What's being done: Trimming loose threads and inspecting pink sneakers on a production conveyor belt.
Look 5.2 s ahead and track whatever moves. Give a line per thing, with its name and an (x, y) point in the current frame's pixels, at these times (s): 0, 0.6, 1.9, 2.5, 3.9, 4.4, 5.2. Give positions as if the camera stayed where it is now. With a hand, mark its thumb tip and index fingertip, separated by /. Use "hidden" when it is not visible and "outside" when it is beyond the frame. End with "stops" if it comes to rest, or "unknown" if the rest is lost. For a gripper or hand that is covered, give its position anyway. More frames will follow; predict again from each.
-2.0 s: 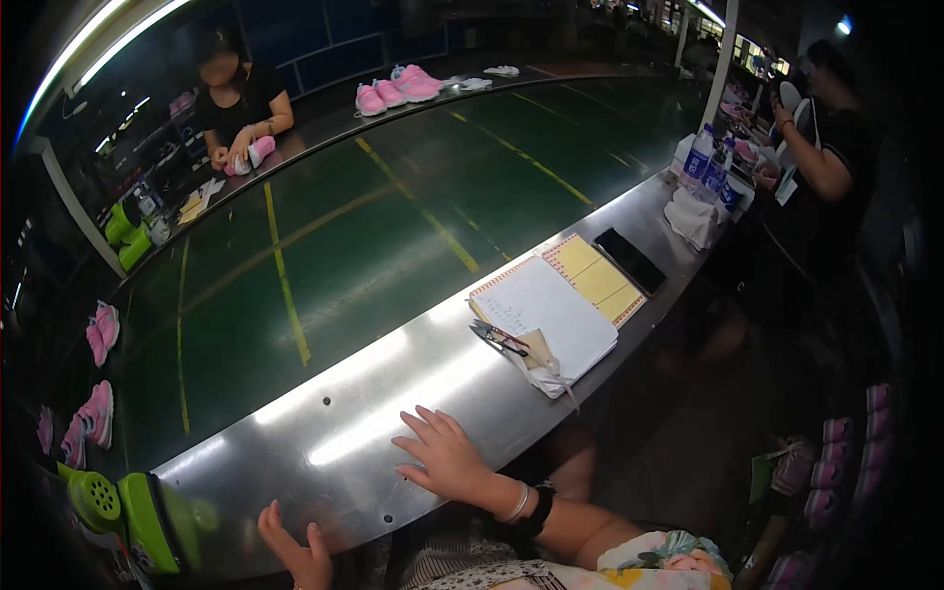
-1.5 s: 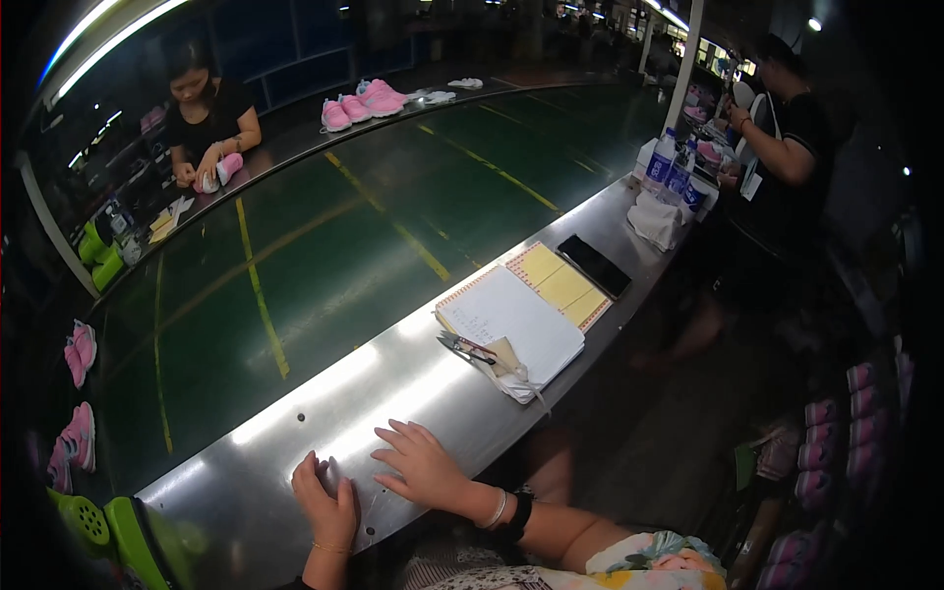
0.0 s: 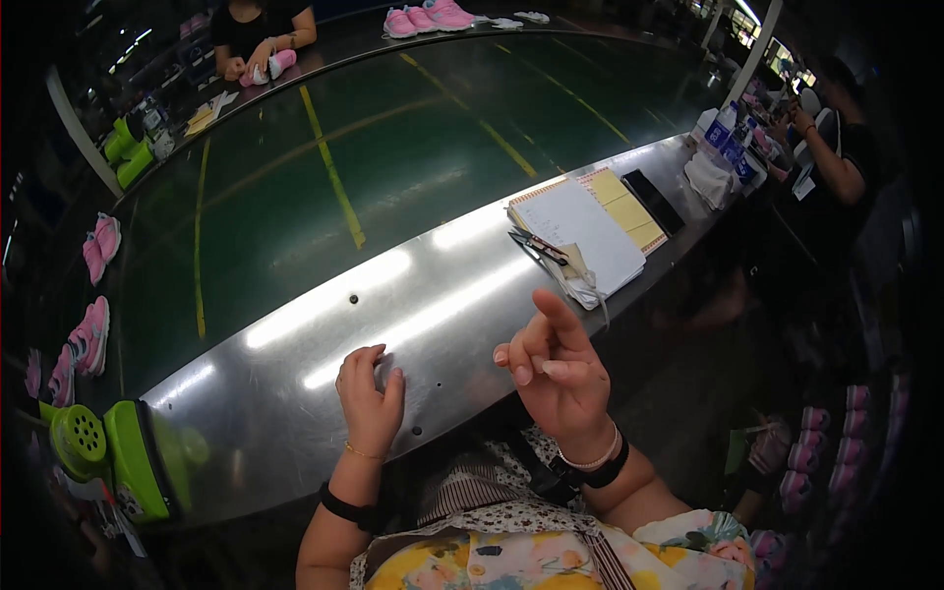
pink sneaker (right foot): (96, 336) (96, 336) (96, 336) (96, 336) (96, 336) (96, 336) (115, 312)
left hand: (397, 375)/(383, 351) (399, 378)/(386, 355) (397, 378)/(385, 356) (395, 376)/(384, 355) (362, 385)/(353, 361) (149, 336)/(133, 323) (133, 342)/(120, 347)
right hand: (553, 371)/(533, 282) (552, 387)/(517, 294) (526, 411)/(529, 330) (526, 412)/(527, 331) (495, 353)/(487, 299) (465, 343)/(465, 335) (452, 360)/(452, 357)

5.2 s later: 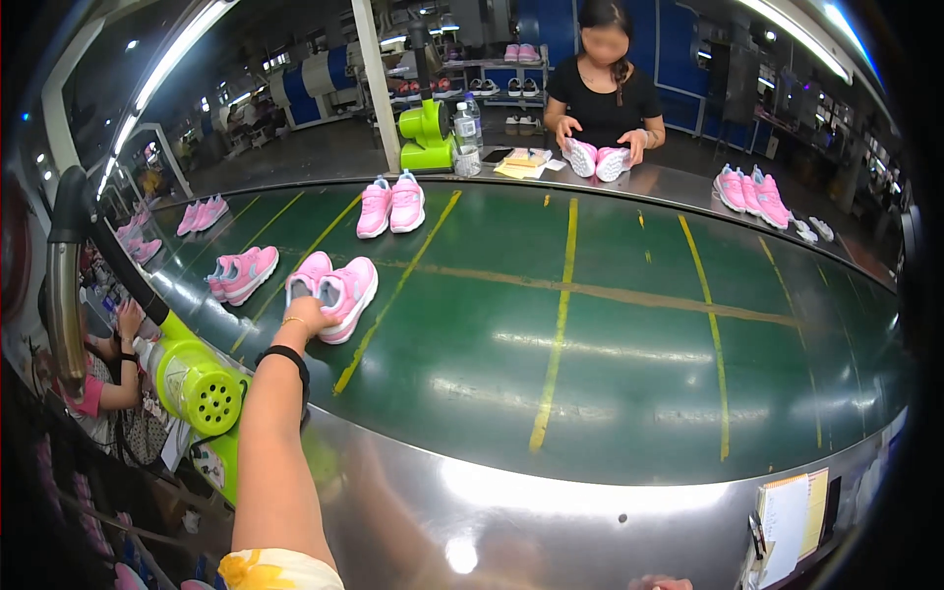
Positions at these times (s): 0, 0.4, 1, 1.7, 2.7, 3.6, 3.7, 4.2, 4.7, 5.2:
pink sneaker (left foot): (307, 280) (565, 544) outside outside outside outside outside outside stops
pink sneaker (right foot): (347, 298) (607, 576) outside outside outside outside outside (652, 589) stops
left hand: (338, 326)/(318, 314) (555, 585)/(536, 562) outside/(584, 545) outside/(535, 581) outside/(544, 586) outside/(533, 587) outside/(527, 585) outside/(538, 572) outside/(545, 589) outside
right hand: (657, 589)/(658, 587) (649, 588)/(684, 548) outside/(666, 550) outside/(654, 583) outside outside outside outside/(670, 589) outside outside

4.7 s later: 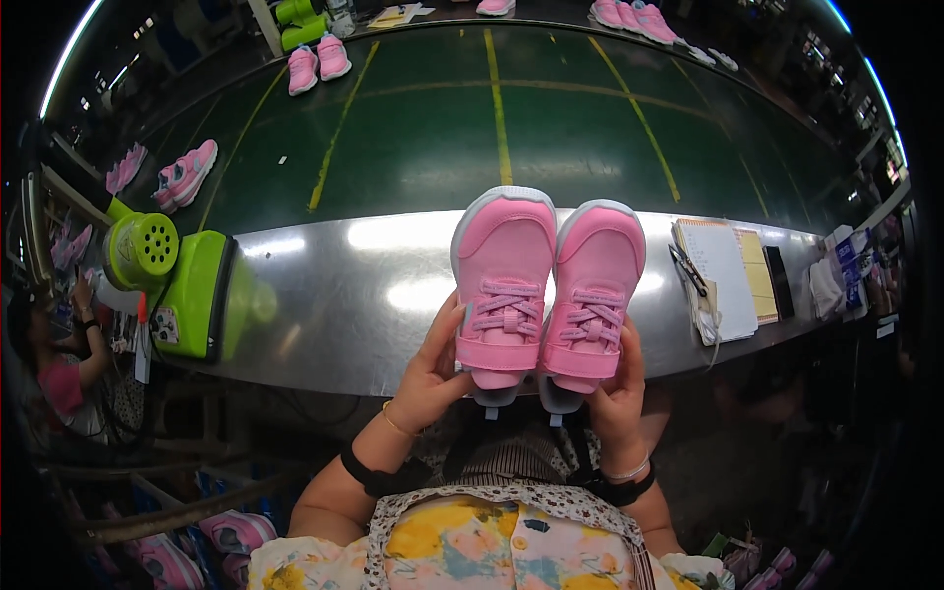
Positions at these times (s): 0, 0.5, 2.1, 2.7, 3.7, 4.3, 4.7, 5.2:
pink sneaker (left foot): (503, 292) (505, 292) (530, 365) (539, 365) (514, 316) (528, 345) stops
pink sneaker (right foot): (593, 302) (592, 302) (594, 238) stops
black thread snips: (689, 270) (689, 270) (689, 270) (689, 270) (683, 266) (681, 272) (645, 321) (635, 312)
left hand: (488, 382)/(468, 300) (485, 385)/(469, 307) (457, 400)/(473, 341) (474, 413)/(495, 342) (449, 352)/(469, 296) (454, 380)/(481, 318) stops
right hand: (572, 383)/(615, 325) (570, 384)/(614, 322) (629, 292)/(633, 283) (668, 302)/(670, 289) (685, 289)/(691, 282) (671, 296)/(680, 254) (651, 348)/(651, 303) (648, 347)/(646, 301)

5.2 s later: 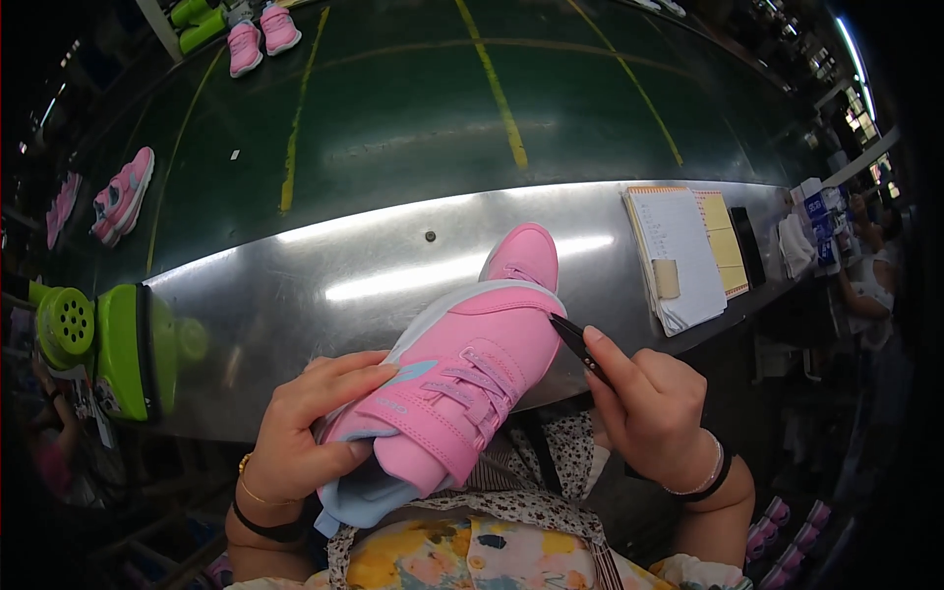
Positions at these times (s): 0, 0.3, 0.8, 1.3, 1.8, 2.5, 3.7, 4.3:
pink sneaker (left foot): (447, 395) (446, 394) (443, 394) (444, 398) (442, 401) (440, 409) (429, 407) (428, 407)
black thread snips: (578, 344) (574, 339) (570, 330) (602, 256) (587, 351) (564, 352) (547, 346) (583, 341)
left hand: (364, 454)/(388, 370) (362, 453)/(391, 370) (351, 453)/(388, 375) (352, 449)/(396, 376) (350, 448)/(390, 370) (362, 460)/(394, 379) (344, 461)/(383, 387) (341, 449)/(380, 376)
right hand: (598, 377)/(592, 332) (601, 369)/(589, 327) (604, 357)/(585, 319) (595, 298)/(593, 243) (599, 378)/(592, 327) (595, 388)/(580, 345) (582, 383)/(564, 340) (588, 365)/(590, 316)

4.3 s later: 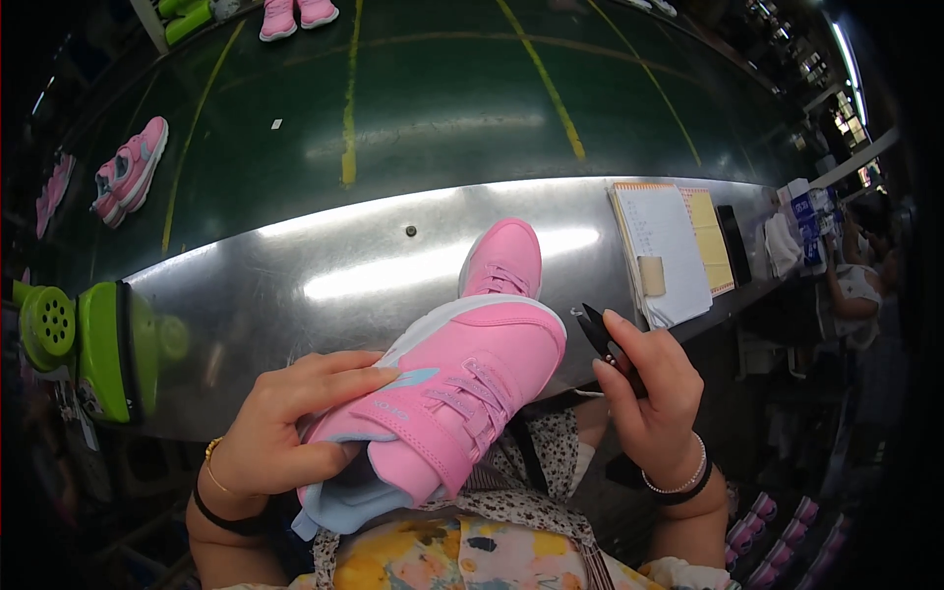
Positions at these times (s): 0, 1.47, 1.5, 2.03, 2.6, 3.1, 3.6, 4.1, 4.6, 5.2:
pink sneaker (left foot): (440, 410) (432, 411) (432, 411) (424, 410) (417, 414) (413, 416) (408, 418) (403, 419) (401, 429) (371, 433)
black thread snips: (605, 341) (562, 347) (561, 346) (554, 347) (584, 341) (568, 362) (557, 355) (550, 354) (573, 319) (498, 307)
left hand: (346, 456)/(388, 377) (330, 465)/(381, 384) (330, 464)/(380, 384) (331, 455)/(378, 384) (325, 451)/(369, 381) (323, 452)/(366, 383) (321, 455)/(363, 385) (313, 456)/(359, 387) (303, 465)/(352, 399) (286, 464)/(326, 400)
right hand: (600, 365)/(608, 315) (597, 388)/(573, 341) (597, 386)/(573, 340) (590, 374)/(563, 336) (576, 360)/(566, 313) (582, 387)/(566, 345) (591, 383)/(558, 346) (573, 377)/(547, 344) (553, 348)/(544, 302) (507, 313)/(560, 214)

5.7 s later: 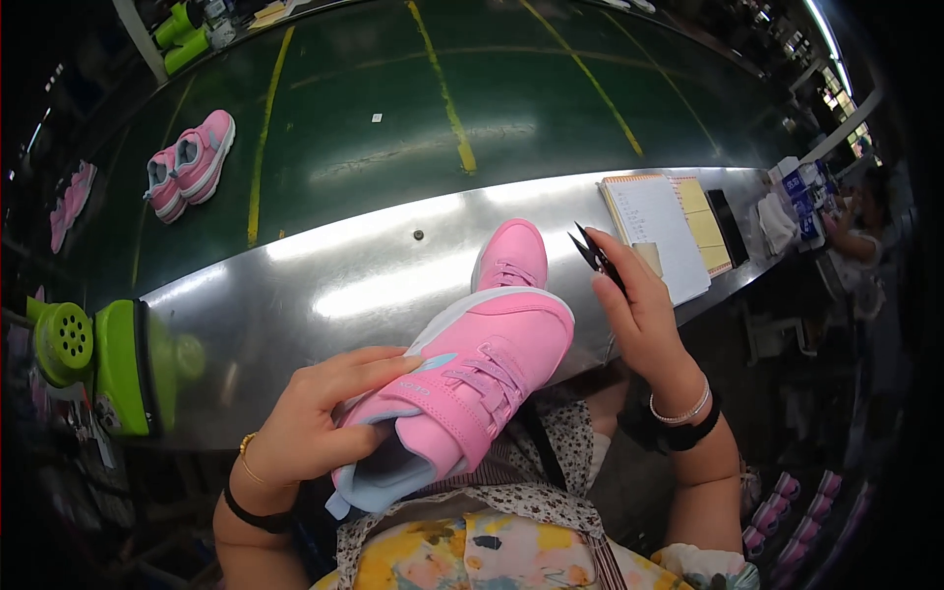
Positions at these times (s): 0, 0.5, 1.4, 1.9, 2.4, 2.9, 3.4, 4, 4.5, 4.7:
pink sneaker (left foot): (460, 391) (449, 394) (415, 406) (330, 335) (352, 345) (329, 351) (325, 378) (331, 375) (299, 386) (299, 386)
pink sneaker (right foot): (510, 258) (510, 258) (510, 258) (510, 258) (487, 341) (466, 345) (433, 368) (411, 379) (398, 393) (398, 393)
black thread snips: (597, 258) (576, 323) (530, 332) (558, 283) stops
left hand: (376, 434)/(415, 364) (371, 428)/(408, 362) (324, 437)/(369, 375) (283, 371)/(322, 346) (324, 383)/(357, 358) (309, 426)/(305, 362) (276, 372)/(277, 333) (290, 380)/(298, 342) (372, 478)/(363, 446) (440, 489)/(442, 453)
right hand: (590, 285)/(597, 234) (600, 348)/(584, 317) (552, 347)/(528, 315) (502, 346)/(531, 292) (497, 363)/(467, 346) (485, 410)/(478, 346) (479, 352)/(487, 312) (462, 370)/(457, 327) (601, 265)/(625, 246) (600, 267)/(610, 257)

